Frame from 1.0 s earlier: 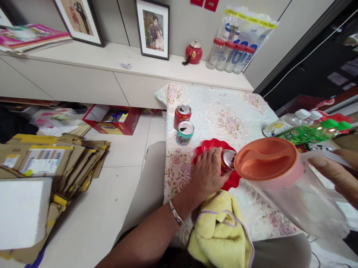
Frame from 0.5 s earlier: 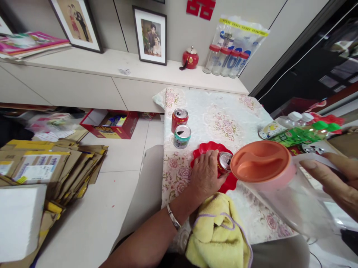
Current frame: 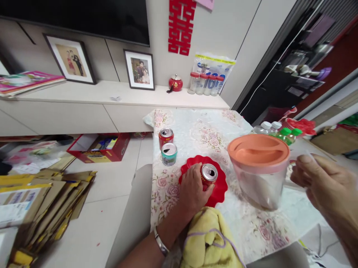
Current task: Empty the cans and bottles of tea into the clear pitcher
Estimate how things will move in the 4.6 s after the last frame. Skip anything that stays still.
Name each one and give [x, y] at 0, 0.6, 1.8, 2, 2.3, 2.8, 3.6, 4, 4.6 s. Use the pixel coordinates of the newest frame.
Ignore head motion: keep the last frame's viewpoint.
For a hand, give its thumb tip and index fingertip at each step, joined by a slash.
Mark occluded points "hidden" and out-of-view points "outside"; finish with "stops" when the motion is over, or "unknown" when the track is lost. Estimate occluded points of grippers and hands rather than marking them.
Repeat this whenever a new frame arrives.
clear pitcher with orange lid: hidden [248, 155] [259, 158] stops
red tea can: [208, 176] [207, 176] [207, 176] [207, 176] [207, 181] [209, 184] [207, 184] [208, 184] [211, 188]
yellow towel: [209, 242] [209, 242] [209, 242] [220, 257] [262, 251] [245, 252] [243, 256] [245, 262] [244, 257]
left hand: [209, 183]/[203, 164] [209, 182]/[202, 164] [213, 186]/[204, 162] [213, 185]/[206, 163] [214, 191]/[207, 168] [217, 192]/[211, 171] [217, 193]/[208, 171] [217, 190]/[208, 173] [218, 195]/[213, 174]

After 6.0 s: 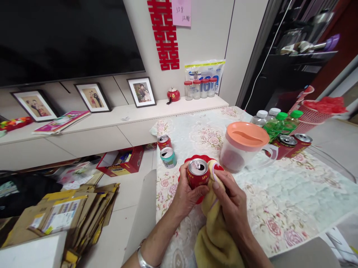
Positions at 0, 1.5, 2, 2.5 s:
red tea can: [198, 173] [197, 183] [200, 188] [204, 190]
yellow towel: [215, 231] [206, 230] [211, 233] [209, 233]
left hand: [211, 186]/[196, 162] [193, 184]/[192, 172] [189, 174]/[202, 178] [199, 187]/[197, 171]
right hand: [215, 182]/[212, 171] [199, 207]/[213, 175] [211, 208]/[206, 173] [216, 210]/[212, 175]

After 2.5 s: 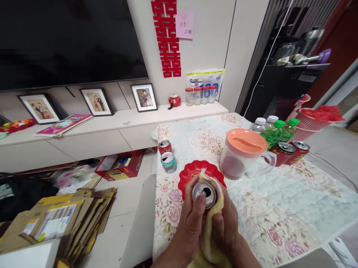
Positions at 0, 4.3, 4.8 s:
red tea can: [204, 196] [194, 198] [203, 210]
yellow towel: [209, 240] hidden [214, 248]
left hand: [200, 193]/[197, 177] [214, 206]/[192, 181] [223, 222]/[206, 189]

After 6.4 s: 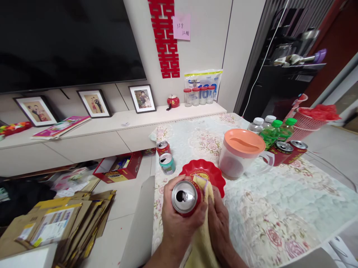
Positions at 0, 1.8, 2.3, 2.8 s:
red tea can: [187, 197] [193, 203] [200, 206] [200, 204]
yellow towel: [202, 238] hidden [222, 242] [209, 241]
left hand: [203, 197]/[182, 179] [210, 206]/[190, 184] [221, 231]/[208, 188] [216, 211]/[206, 190]

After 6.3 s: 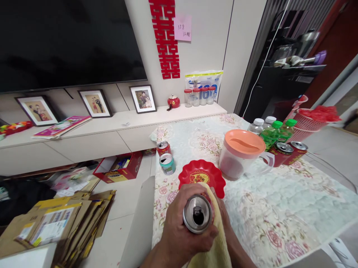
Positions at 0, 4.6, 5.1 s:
red tea can: [197, 213] [202, 226] [191, 217]
left hand: [215, 221]/[207, 193] [226, 258]/[216, 211] [204, 235]/[203, 201]

